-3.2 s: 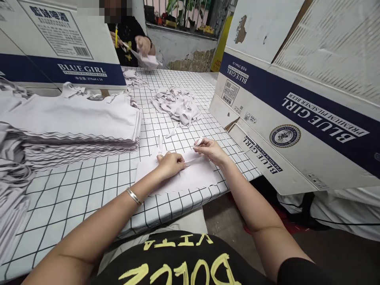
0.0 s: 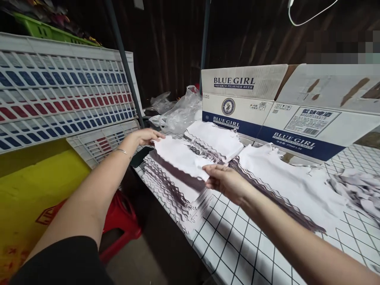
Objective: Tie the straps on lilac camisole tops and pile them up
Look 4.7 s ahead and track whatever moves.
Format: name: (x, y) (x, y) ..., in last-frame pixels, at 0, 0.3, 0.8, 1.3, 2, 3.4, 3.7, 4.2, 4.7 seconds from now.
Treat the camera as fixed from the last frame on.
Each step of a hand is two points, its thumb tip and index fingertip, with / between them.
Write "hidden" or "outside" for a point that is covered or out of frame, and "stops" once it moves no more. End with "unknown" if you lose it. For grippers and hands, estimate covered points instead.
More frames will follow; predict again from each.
lilac camisole top: (181, 158) (180, 164) (259, 202) stops
left hand: (163, 141)/(166, 137) (160, 151)/(163, 147) unknown
right hand: (208, 169)/(205, 168) (197, 181)/(197, 182) (232, 222)/(224, 205) outside outside unknown

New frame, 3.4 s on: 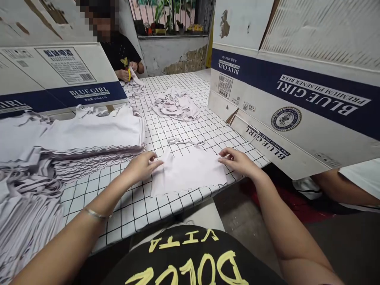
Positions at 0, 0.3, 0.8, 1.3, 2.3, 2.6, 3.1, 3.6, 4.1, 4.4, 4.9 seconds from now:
lilac camisole top: (189, 170) (189, 170) (184, 175) (180, 178) (177, 180) (180, 180) (183, 181) (183, 181) (181, 183) (179, 182) (179, 180)
left hand: (164, 165)/(158, 162) (158, 159)/(158, 163) (162, 189)/(163, 175) (167, 141)/(171, 142) (157, 140)/(164, 135) (160, 152)/(159, 144) (175, 169)/(174, 170) (178, 170)/(177, 171) (179, 170)/(176, 174) (173, 178)/(166, 175) (168, 224)/(176, 198)
right hand: (219, 163)/(219, 159) (216, 159)/(218, 157) (206, 170)/(204, 166) (176, 176)/(172, 171) (167, 168)/(168, 170) (175, 164)/(178, 164) (177, 152)/(182, 152) (181, 163)/(184, 165) (179, 166)/(183, 167) (169, 166)/(171, 164) (146, 144)/(151, 149)

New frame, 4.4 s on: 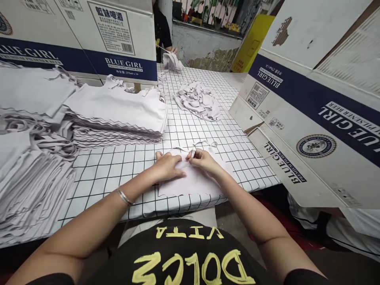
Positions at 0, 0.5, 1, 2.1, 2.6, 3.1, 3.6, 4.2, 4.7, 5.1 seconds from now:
lilac camisole top: (193, 177) (193, 175) (190, 172) (191, 176) (185, 179) (192, 179) (192, 178) (193, 180) (196, 180) (196, 182)
left hand: (187, 172)/(180, 167) (176, 215)/(187, 192) (184, 210)/(192, 186) (177, 172)/(178, 166) (207, 123)/(208, 124) (240, 109)/(240, 108) (212, 150)/(213, 141) (211, 157)/(206, 158) (218, 156)/(213, 163) (222, 162)/(230, 164)
right hand: (188, 160)/(189, 158) (166, 131)/(170, 137) (183, 136)/(189, 139) (198, 149)/(202, 153) (199, 175)/(201, 178) (217, 145)/(214, 140) (223, 132)/(224, 137) (206, 145)/(214, 141) (230, 127)/(236, 118) (227, 178)/(224, 171)

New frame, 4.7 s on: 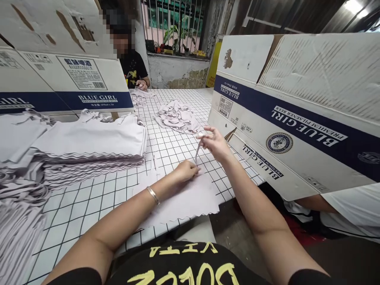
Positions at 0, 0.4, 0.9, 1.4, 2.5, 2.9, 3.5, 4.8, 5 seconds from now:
lilac camisole top: (181, 198) (179, 201) (182, 198) (181, 198) (177, 201) (177, 202) (177, 202) (178, 202) (173, 198)
left hand: (200, 168)/(196, 175) (202, 174)/(208, 175) (195, 164)/(194, 171) (191, 187)/(188, 187) (195, 184)/(186, 189) (193, 185)/(186, 190) (193, 185)/(186, 190) (191, 186)/(186, 189) (192, 201)/(193, 192)
right hand: (202, 140)/(206, 131) (208, 190)/(205, 182) (211, 189)/(207, 191) (205, 173)/(205, 169) (190, 182)/(193, 176) stops

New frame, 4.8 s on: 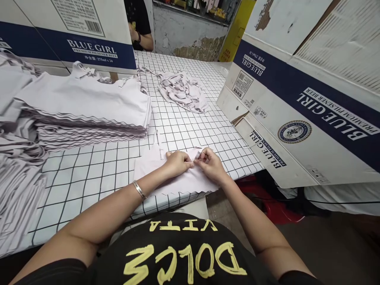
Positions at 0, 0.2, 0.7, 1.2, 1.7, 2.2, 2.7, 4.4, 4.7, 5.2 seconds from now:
lilac camisole top: (179, 177) (175, 173) (181, 173) (178, 174) (182, 174) (75, 29) (99, 96) (90, 97) stops
lilac camisole top: hidden hidden hidden hidden hidden hidden hidden (201, 88) (192, 151) (202, 160)
left hand: (194, 164)/(189, 167) (195, 178)/(195, 170) (167, 184)/(167, 172) (143, 179)/(136, 179) (120, 163)/(117, 156) outside (71, 76)/(67, 65) (160, 145)/(173, 129) (174, 146)/(179, 141) (196, 140)/(192, 145)

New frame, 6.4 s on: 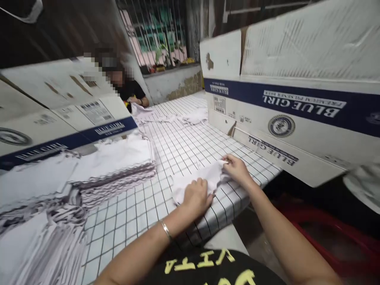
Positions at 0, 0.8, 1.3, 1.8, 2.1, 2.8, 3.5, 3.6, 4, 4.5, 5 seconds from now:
lilac camisole top: (199, 179) (196, 174) (203, 171) (214, 162) (215, 154) (190, 107) (201, 177) (202, 179) (208, 188) stops
left hand: (212, 193)/(207, 191) (169, 184)/(171, 171) (188, 163)/(187, 165) (210, 160)/(206, 153) (191, 154)/(196, 152) (152, 100)/(149, 102) (169, 198)/(171, 189) (166, 202)/(171, 193) (176, 216)/(180, 203) (196, 223)/(196, 200) (196, 219)/(195, 199)
right hand: (226, 165)/(222, 162) (223, 163)/(223, 159) (230, 151)/(226, 148) (219, 145)/(216, 141) (230, 130)/(227, 126) (230, 93)/(234, 88) (239, 178)/(238, 175) (244, 179)/(244, 177) (250, 190)/(246, 187) (204, 161)/(210, 163) (177, 148)/(177, 148)

